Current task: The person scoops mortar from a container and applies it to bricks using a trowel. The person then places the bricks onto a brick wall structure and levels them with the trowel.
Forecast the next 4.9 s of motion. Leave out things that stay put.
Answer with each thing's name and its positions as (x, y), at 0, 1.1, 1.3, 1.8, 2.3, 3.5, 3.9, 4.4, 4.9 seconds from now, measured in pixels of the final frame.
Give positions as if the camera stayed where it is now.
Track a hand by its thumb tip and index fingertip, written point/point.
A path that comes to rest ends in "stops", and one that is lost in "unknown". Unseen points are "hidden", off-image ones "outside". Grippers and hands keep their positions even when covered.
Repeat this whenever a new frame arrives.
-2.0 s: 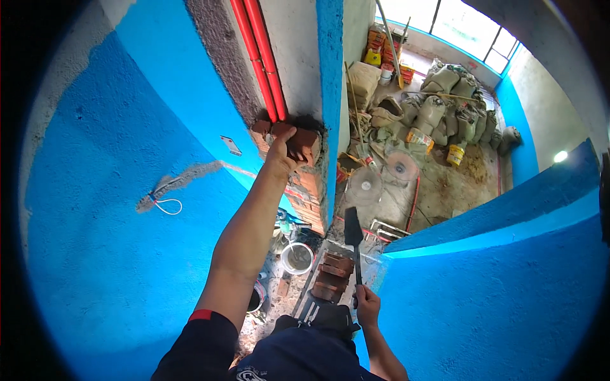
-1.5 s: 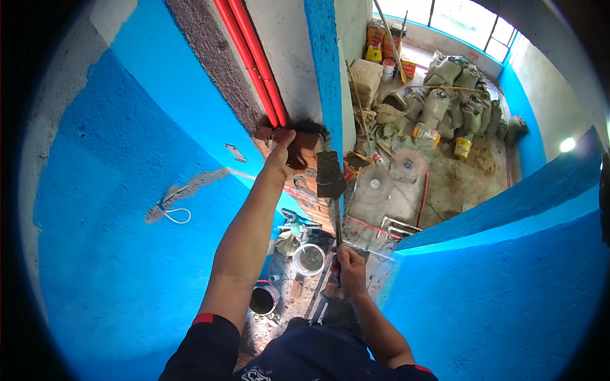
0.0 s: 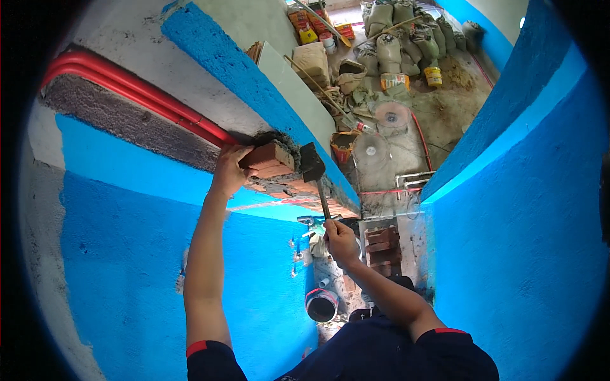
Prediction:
long dark metal brick cleaver: (317, 181) (313, 188) (311, 192) (286, 195) (287, 189) (288, 191) (330, 191) (314, 195) (290, 183)
left hand: (254, 172)/(250, 148) (251, 173)/(248, 149) (250, 174)/(248, 150) (247, 174)/(246, 150) (248, 174)/(247, 150) (248, 170)/(250, 149) (234, 182)/(225, 168) (341, 340)/(339, 341) (347, 341)/(347, 340)
right hand: (327, 222)/(322, 232) (315, 245)/(316, 238) (316, 238)/(315, 240) (307, 258)/(310, 241) (297, 246)/(300, 231) (314, 250)/(313, 234) (370, 250)/(369, 229) (350, 203)/(355, 197) (334, 184)/(337, 178)

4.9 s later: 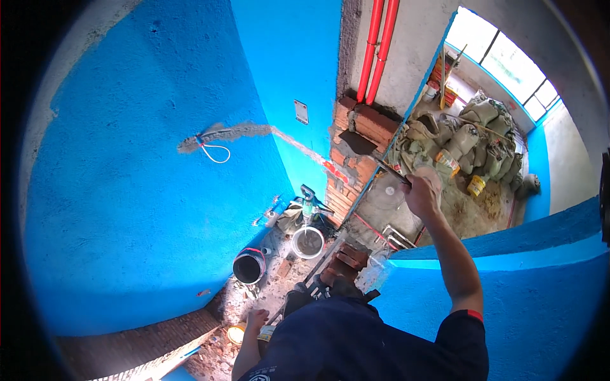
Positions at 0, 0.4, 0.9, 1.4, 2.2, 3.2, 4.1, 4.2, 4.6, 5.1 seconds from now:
long dark metal brick cleaver: (374, 156) (371, 155) (383, 134) (430, 133) hidden (354, 377) (349, 368) (350, 366) (353, 367) (337, 372)
green-handled mortar trowel: hidden hidden hidden hidden hidden (277, 347) (290, 342) (286, 338) (279, 344) (264, 354)
left hand: (267, 313)/(267, 311) (262, 309)/(261, 309) (262, 312)/(260, 310) (266, 315)/(267, 318) (268, 321)/(279, 320) (356, 373)/(363, 372) (350, 365)/(355, 364) (352, 364)/(357, 363) (354, 363)/(358, 363) (345, 366)/(348, 368)
right hand: (403, 185)/(406, 183) (399, 187)/(403, 183) (411, 177)/(415, 173) (431, 163)/(421, 175) (277, 335)/(280, 329) (273, 344)/(276, 340) (285, 343)/(286, 344) (284, 341)/(286, 341) (280, 348)/(283, 344) (277, 352)/(277, 349)

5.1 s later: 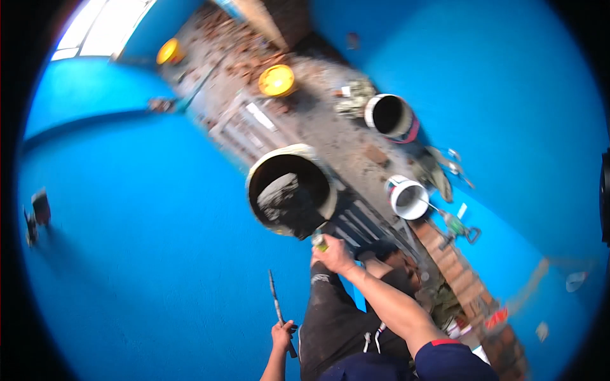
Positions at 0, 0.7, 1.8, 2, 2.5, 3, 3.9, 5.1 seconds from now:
long dark metal brick cleaver: (277, 307) (450, 296) (495, 341) (496, 333) (486, 298) (492, 285) (486, 271) (492, 267)
green-handled mortar trowel: (295, 211) (478, 343) outside outside outside outside (506, 371) (524, 374)
left hand: (292, 320)/(292, 326) (423, 326)/(416, 330) (476, 359)/(472, 361) (476, 352)/(472, 354) (459, 320)/(456, 323) (463, 308)/(457, 313) (453, 293)/(447, 299) (458, 285)/(450, 296)
right hand: (315, 249)/(318, 244) (448, 375)/(447, 375) outside outside outside outside (490, 380)/(483, 379) (520, 374)/(520, 372)

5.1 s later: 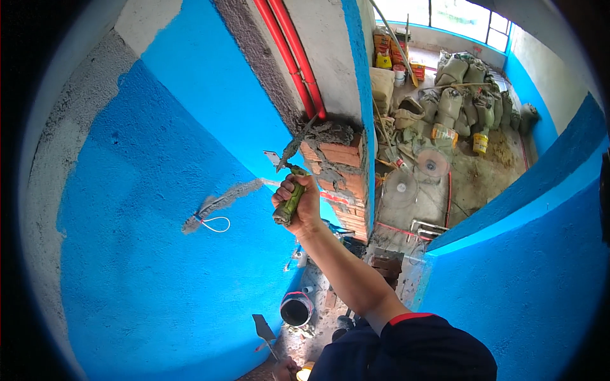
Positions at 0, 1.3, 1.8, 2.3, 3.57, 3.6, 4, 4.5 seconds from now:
long dark metal brick cleaver: (268, 341) (270, 337) (272, 344) (280, 345) (282, 342) (281, 343) (280, 346) (283, 350)
green-handled mortar trowel: (294, 154) (331, 159) (316, 177) (341, 173) (377, 145) (379, 146) (379, 151) (390, 190)
left hand: (285, 357)/(288, 364) (285, 354)/(288, 361) (288, 358)/(292, 364) (299, 358)/(300, 363) (300, 356)/(301, 364) (299, 357)/(300, 365) (298, 361)/(299, 368) (302, 365)/(304, 370)
right hand: (298, 176)/(296, 181) (340, 185)/(333, 192) (333, 207)/(339, 205) (357, 207)/(364, 205) (402, 139)/(404, 157) (405, 136)/(406, 154) (414, 160)/(417, 176) (404, 213)/(406, 225)

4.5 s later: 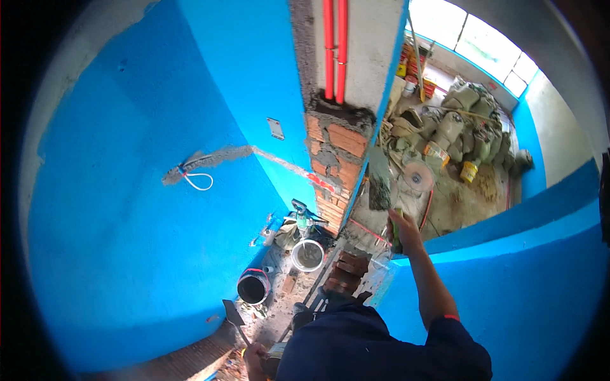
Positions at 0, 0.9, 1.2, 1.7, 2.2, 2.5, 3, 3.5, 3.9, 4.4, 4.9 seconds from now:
long dark metal brick cleaver: (238, 327) outside outside (330, 306) (362, 305) (359, 305) (354, 309) (325, 310) (261, 309) (351, 258) (404, 254)
green-handled mortar trowel: (380, 187) (266, 371) (265, 367) stops
red clay brick: hidden hidden (326, 290) (326, 290) (346, 295) (342, 300) (300, 306) (244, 327) (245, 322) (313, 273) (340, 126)
left hand: (256, 345)/(258, 351) outside outside (322, 316)/(323, 318) (348, 296)/(343, 297) (345, 302)/(336, 306) (302, 314)/(298, 307) (223, 330)/(235, 315) (222, 327)/(236, 307) (304, 294)/(312, 272) (331, 134)/(354, 114)
right hand: (391, 211)/(390, 223) (276, 379)/(286, 373) outside/(295, 380) (332, 329)/(337, 332) (356, 332)/(360, 334) (355, 331)/(358, 334) (352, 332)/(355, 334) (321, 322)/(328, 328) (278, 329)/(273, 334) (346, 288)/(341, 296) (396, 288)/(379, 292)

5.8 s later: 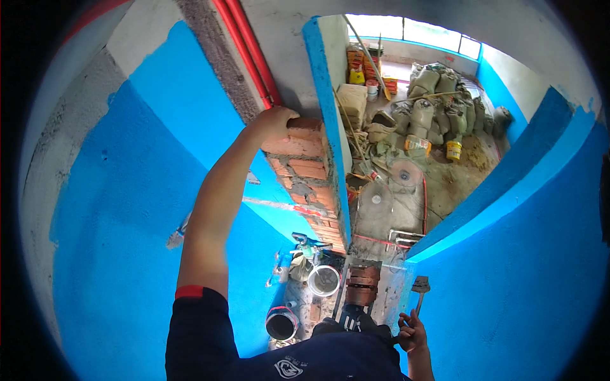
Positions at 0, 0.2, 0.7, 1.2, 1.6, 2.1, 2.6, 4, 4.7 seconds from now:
long dark metal brick cleaver: (420, 296) (416, 292) (341, 253) (257, 298) (254, 341) (281, 365) outside (282, 378) outside
red clay brick: (294, 137) (288, 136) (303, 287) (273, 332) (283, 367) outside outside outside outside
left hand: (283, 140)/(295, 114) (278, 140)/(289, 115) (282, 288)/(297, 276) (255, 354)/(237, 342) (264, 374)/(269, 356) (293, 379)/(299, 373) outside outside outside
right hand: (417, 311)/(403, 315) (412, 310)/(399, 316) (351, 283)/(334, 300) (289, 327)/(287, 334) (286, 348)/(292, 344) (295, 348)/(300, 338) (282, 369)/(285, 361) (297, 362)/(307, 352) (304, 371)/(308, 359)

